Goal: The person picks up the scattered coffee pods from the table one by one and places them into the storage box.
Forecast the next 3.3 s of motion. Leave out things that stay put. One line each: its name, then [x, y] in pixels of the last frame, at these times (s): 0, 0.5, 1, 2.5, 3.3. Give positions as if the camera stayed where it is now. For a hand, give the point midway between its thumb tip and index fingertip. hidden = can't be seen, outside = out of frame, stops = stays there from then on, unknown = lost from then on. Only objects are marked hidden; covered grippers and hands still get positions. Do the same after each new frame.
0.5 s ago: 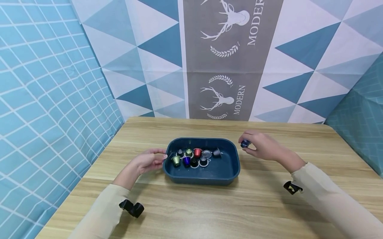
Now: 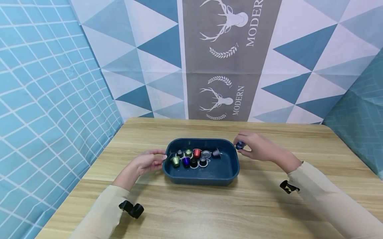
dark blue coffee pod: [240, 145] [235, 147] [228, 149] [209, 151] hidden
right hand: [234, 149] [229, 152] [222, 153] [205, 157] [208, 163]

